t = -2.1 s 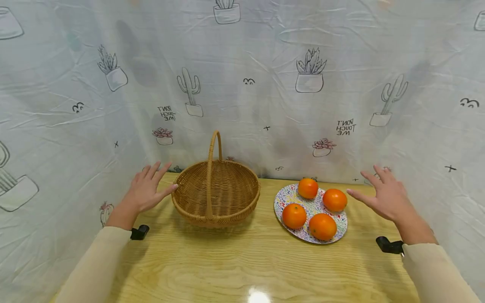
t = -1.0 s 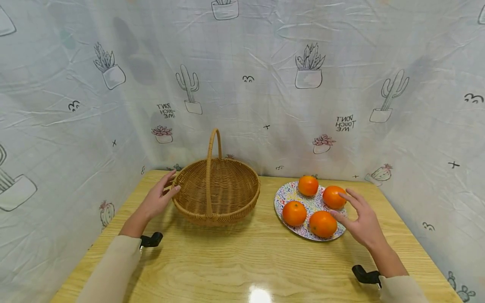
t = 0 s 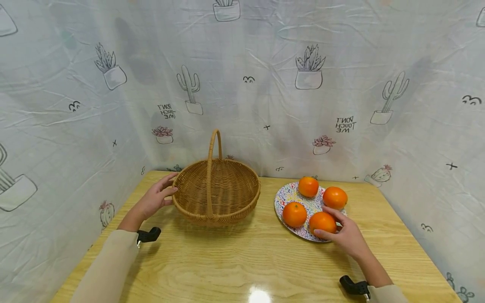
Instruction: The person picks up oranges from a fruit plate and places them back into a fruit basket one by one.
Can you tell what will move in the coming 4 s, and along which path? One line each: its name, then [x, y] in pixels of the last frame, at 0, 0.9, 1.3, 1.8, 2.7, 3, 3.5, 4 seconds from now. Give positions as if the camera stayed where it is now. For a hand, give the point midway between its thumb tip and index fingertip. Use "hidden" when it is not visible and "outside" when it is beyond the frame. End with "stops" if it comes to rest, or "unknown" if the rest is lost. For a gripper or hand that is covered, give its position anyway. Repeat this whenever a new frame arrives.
orange: [322, 225] [323, 223] [324, 224] [323, 224] [321, 219] [317, 214] [307, 204] [290, 194]
right hand: [318, 219] [318, 219] [319, 220] [319, 220] [317, 215] [313, 211] [303, 202] [286, 191]

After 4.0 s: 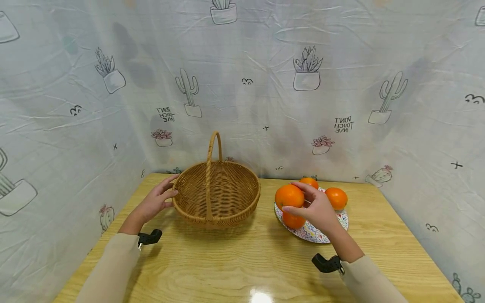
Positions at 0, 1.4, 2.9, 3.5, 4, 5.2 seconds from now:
orange: [289, 199] [240, 173] [217, 174] [214, 178] [213, 180] [215, 210]
right hand: [285, 196] [236, 167] [212, 170] [210, 175] [210, 177] [223, 171]

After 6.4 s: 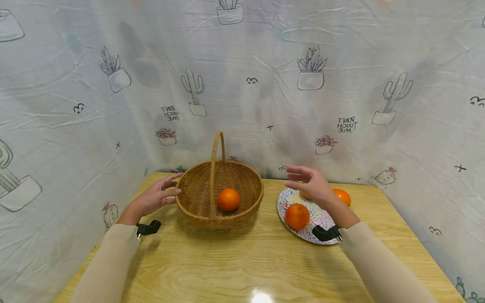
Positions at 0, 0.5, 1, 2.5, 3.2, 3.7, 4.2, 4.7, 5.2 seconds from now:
orange: [297, 216] [297, 216] [297, 216] [297, 214] [297, 214] [296, 214] [297, 214] [295, 211] [282, 195]
right hand: [284, 177] [297, 191] [300, 197] [296, 212] [295, 211] [295, 212] [295, 212] [293, 208] [280, 193]

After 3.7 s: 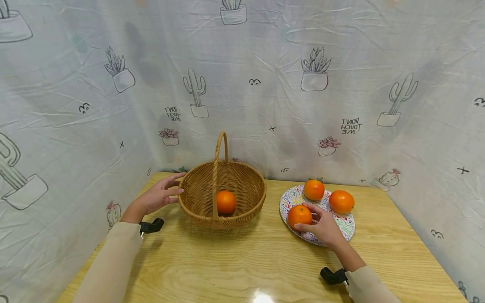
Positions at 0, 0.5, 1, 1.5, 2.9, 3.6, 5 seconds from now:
orange: [299, 218] [300, 217] [298, 213] [285, 197] [238, 172] [229, 165] [226, 174]
right hand: [298, 215] [298, 215] [296, 211] [283, 196] [235, 168] [224, 162] [221, 172]

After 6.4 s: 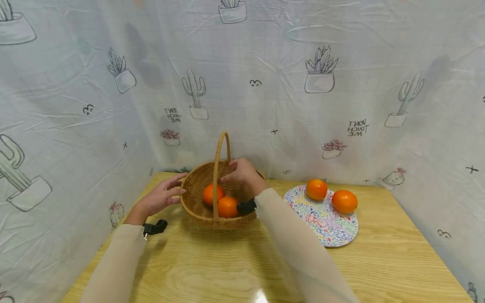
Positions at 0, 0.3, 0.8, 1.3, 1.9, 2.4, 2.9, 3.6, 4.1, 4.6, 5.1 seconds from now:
right hand: [222, 174] [223, 171] [231, 172] [251, 177] [281, 181] [314, 184] [342, 194] [345, 199] stops

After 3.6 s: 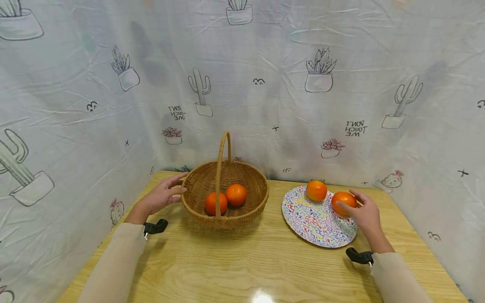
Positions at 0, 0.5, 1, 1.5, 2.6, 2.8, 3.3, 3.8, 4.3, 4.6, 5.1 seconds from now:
orange: [344, 204] [341, 202] [342, 202] [342, 203] [342, 203] [342, 203] [339, 205] [331, 204] [323, 201] [315, 198] [306, 193]
right hand: [344, 196] [340, 197] [341, 198] [341, 199] [341, 198] [342, 198] [339, 200] [329, 199] [320, 195] [314, 193] [304, 188]

